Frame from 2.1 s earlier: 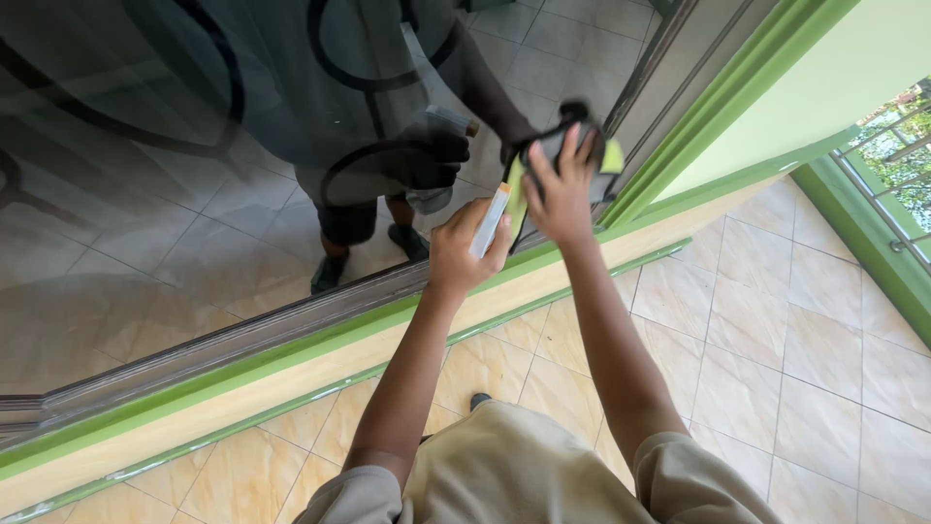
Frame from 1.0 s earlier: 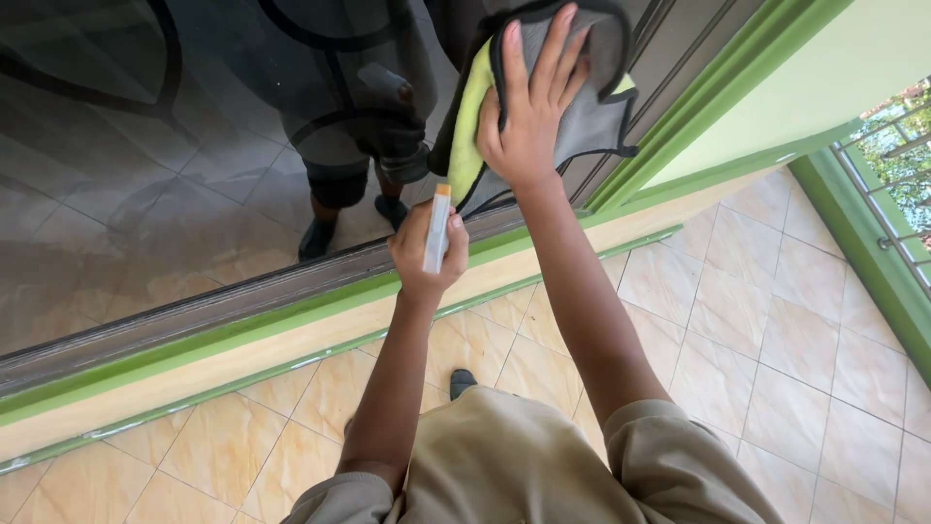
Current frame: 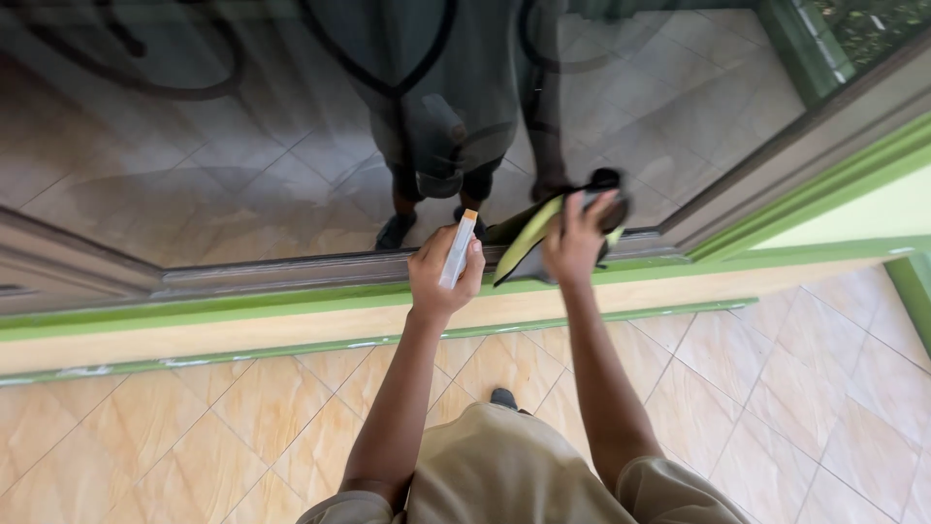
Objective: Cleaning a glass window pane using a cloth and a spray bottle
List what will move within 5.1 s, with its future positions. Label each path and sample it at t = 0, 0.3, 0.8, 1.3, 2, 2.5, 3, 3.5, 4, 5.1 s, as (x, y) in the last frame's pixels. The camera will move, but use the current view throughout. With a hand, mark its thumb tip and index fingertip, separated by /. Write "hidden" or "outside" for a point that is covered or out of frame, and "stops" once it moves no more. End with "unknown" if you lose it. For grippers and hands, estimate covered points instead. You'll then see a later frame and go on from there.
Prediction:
white spray bottle with orange nozzle: (458, 252) (446, 262) (421, 265) (354, 297) (297, 326) (249, 357) (272, 325) (413, 250) (439, 258) (503, 268)
yellow and gray microfiber cloth: (560, 233) (650, 129) (600, 199) (448, 264) (407, 267) (294, 226) (412, 223) (513, 253) (538, 215) (606, 220)
left hand: (474, 240)/(475, 242) (462, 250)/(462, 252) (441, 252)/(444, 256) (371, 283)/(376, 281) (312, 307)/(312, 310) (260, 335)/(266, 337) (284, 307)/(290, 309) (434, 240)/(438, 249) (464, 250)/(471, 254) (522, 261)/(526, 263)
right hand: (557, 215)/(570, 185) (616, 92)/(665, 43) (593, 177)/(631, 142) (422, 270)/(386, 255) (385, 286)/(350, 270) (202, 250)/(153, 205) (379, 228)/(349, 194) (498, 247)/(513, 218) (445, 224)/(438, 184) (558, 201)/(607, 166)

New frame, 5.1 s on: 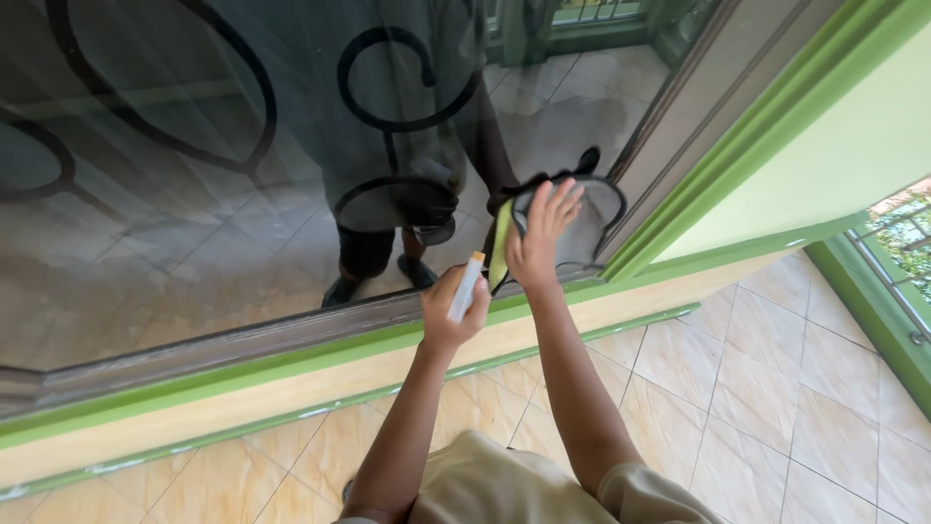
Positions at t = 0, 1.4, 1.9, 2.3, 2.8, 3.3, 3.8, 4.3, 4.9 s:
white spray bottle with orange nozzle: (465, 290) (328, 357) (233, 424) (303, 331) (460, 264) (419, 282) (377, 305) (331, 322) (243, 374)
yellow and gray microfiber cloth: (556, 229) (437, 244) (275, 316) (434, 269) (544, 242) (552, 212) (533, 219) (451, 270) (340, 304)
left hand: (482, 280)/(486, 281) (341, 341)/(343, 343) (238, 403)/(246, 407) (315, 319)/(318, 323) (467, 255)/(459, 256) (435, 268)/(435, 268) (389, 290)/(393, 292) (346, 304)/(347, 307) (258, 354)/(263, 360)
right hand: (509, 219)/(545, 180) (379, 237)/(382, 202) (218, 337)/(161, 323) (408, 270)/(387, 249) (542, 223)/(573, 194) (476, 208)/(486, 170) (488, 210)/(536, 168) (421, 277)/(382, 258) (294, 333)/(276, 315)

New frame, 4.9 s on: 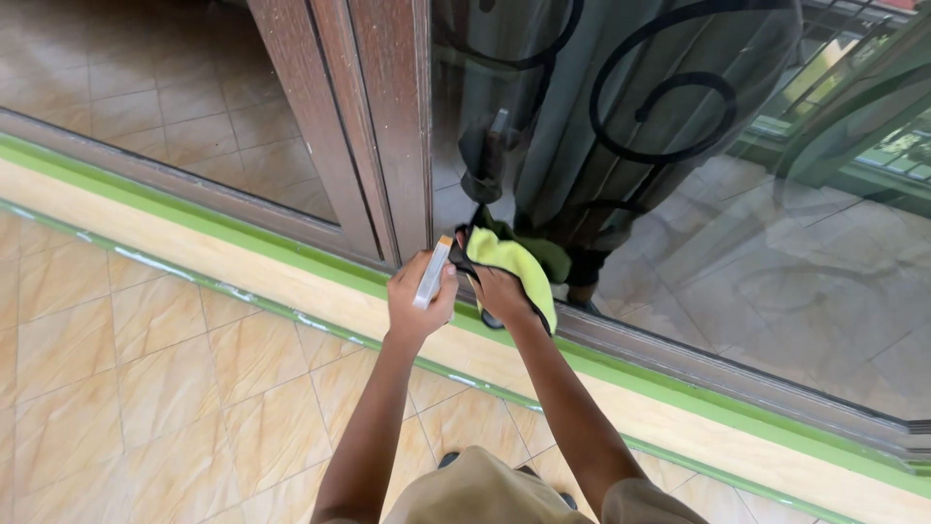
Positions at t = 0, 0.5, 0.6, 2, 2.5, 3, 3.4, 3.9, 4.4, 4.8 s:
white spray bottle with orange nozzle: (432, 274) (394, 293) (387, 294) (531, 286) (572, 298) (669, 336) (693, 367) (685, 337) (637, 326) (593, 293)
yellow and gray microfiber cloth: (509, 271) (478, 208) (467, 235) (641, 282) (790, 340) (817, 343) (717, 399) (807, 345) (791, 323) (659, 337)
left hand: (450, 266)/(450, 272) (411, 282)/(411, 287) (404, 282)/(403, 288) (553, 282)/(555, 291) (594, 298)/(593, 307) (690, 340)/(677, 348) (712, 373)/(709, 373) (709, 339)/(708, 349) (659, 330)/(658, 336) (614, 294)/(612, 300)
right hand: (462, 270)/(459, 248) (411, 202)/(415, 144) (400, 228)/(400, 180) (594, 260)/(641, 215) (767, 281)/(873, 282) (807, 306)/(887, 290) (683, 374)/(732, 362) (769, 298)/(847, 281) (777, 294)/(838, 269) (633, 314)/(654, 291)

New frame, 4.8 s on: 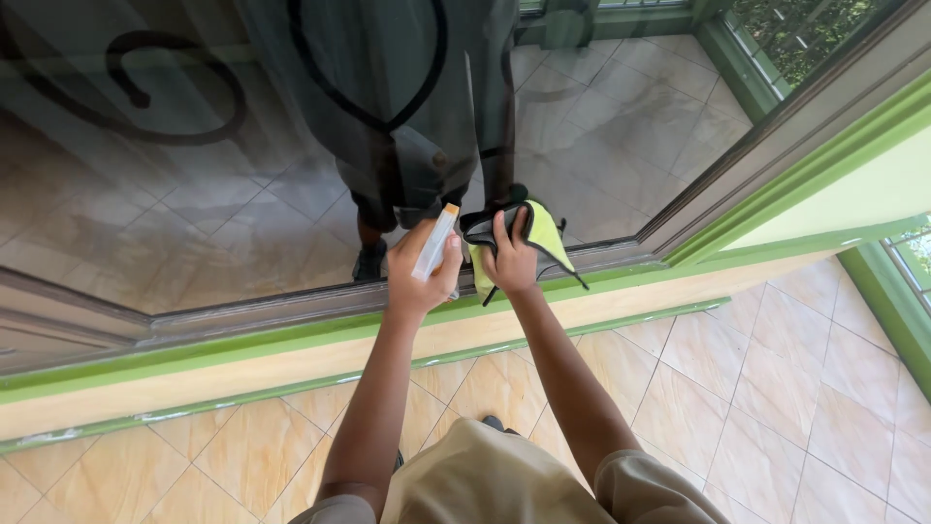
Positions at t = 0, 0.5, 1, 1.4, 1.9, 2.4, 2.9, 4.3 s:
white spray bottle with orange nozzle: (435, 245) (358, 263) (362, 313) (261, 371) (299, 311) (421, 279) (481, 272) (469, 269)
yellow and gray microfiber cloth: (521, 247) (458, 177) (497, 194) (314, 274) (438, 253) (484, 296) (583, 227) (545, 262)
left hand: (455, 235)/(456, 241) (373, 251)/(377, 257) (381, 299)/(380, 304) (278, 350)/(278, 353) (316, 297)/(322, 303) (439, 272)/(440, 278) (500, 267)/(501, 273) (489, 261)/(493, 267)
right hand: (490, 239)/(496, 209) (399, 172)/(410, 109) (450, 173)/(459, 155) (217, 292)/(213, 284) (411, 242)/(407, 237) (478, 276)/(470, 268) (547, 216)/(558, 193) (501, 261)/(508, 240)

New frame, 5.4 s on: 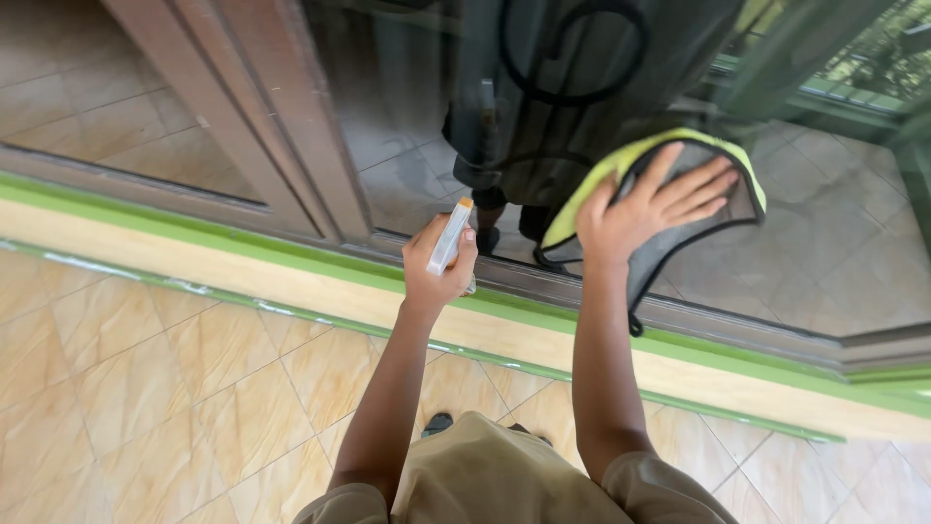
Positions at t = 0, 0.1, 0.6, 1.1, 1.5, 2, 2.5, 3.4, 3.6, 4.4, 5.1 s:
white spray bottle with orange nozzle: (449, 239) (435, 243) (377, 243) (471, 222) (563, 227) (571, 225) (702, 251) (589, 240) (575, 241) (484, 215) (394, 225)
yellow and gray microfiber cloth: (655, 204) (618, 178) (453, 211) (615, 237) (663, 270) (671, 225) (779, 280) (703, 272) (764, 235) (599, 189) (476, 145)
left hand: (469, 230)/(470, 237) (455, 232)/(456, 239) (394, 232)/(395, 239) (492, 214)/(495, 223) (583, 225)/(581, 235) (596, 222)/(598, 228) (723, 251)/(724, 254) (613, 236)/(611, 246) (600, 237)/(601, 247) (506, 210)/(508, 219) (411, 214)/(412, 220)
right hand: (616, 168)/(680, 141) (555, 150)/(612, 105) (418, 212)/(386, 178) (590, 218)/(641, 184) (644, 265)/(700, 246) (615, 210)/(647, 169) (731, 257)/(805, 236) (702, 264)/(756, 247) (728, 207)/(793, 172) (543, 179)/(564, 131) (420, 134)/(408, 83)

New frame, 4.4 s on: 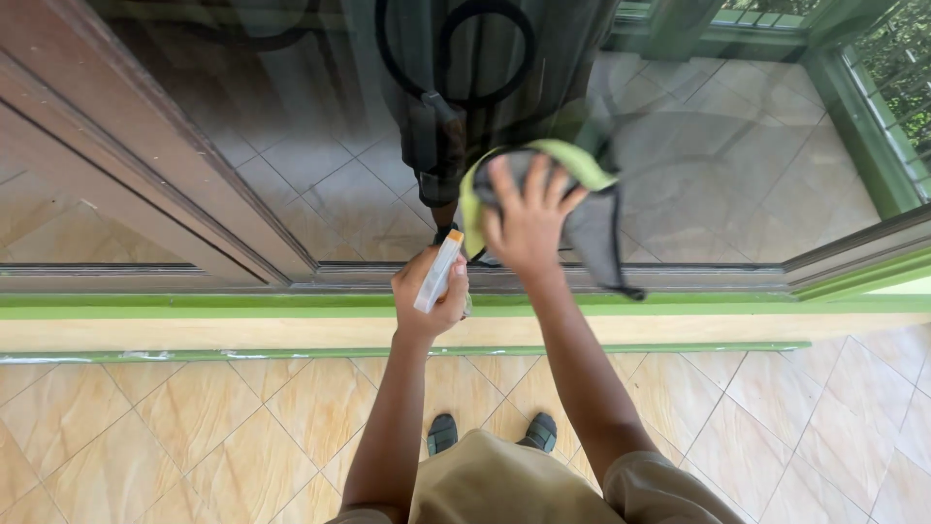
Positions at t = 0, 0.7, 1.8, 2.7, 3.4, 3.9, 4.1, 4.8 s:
white spray bottle with orange nozzle: (438, 274) (347, 314) (509, 261) (607, 249) (541, 259) (518, 252) (507, 249) (426, 265)
yellow and gray microfiber cloth: (545, 207) (410, 199) (582, 269) (687, 241) (628, 253) (634, 236) (610, 237) (558, 208)
left hand: (459, 263)/(463, 271) (361, 298)/(365, 301) (528, 256)/(531, 262) (627, 247)/(626, 251) (566, 253)/(569, 258) (539, 248)/(542, 254) (529, 245)/(532, 248) (443, 253)/(442, 257)
right hand: (488, 207)/(496, 159) (350, 201)/(321, 157) (556, 269)/(571, 242) (657, 231)/(702, 201) (576, 251)/(590, 216) (575, 233)/(609, 192) (609, 228)/(646, 197) (527, 196)/(545, 158)

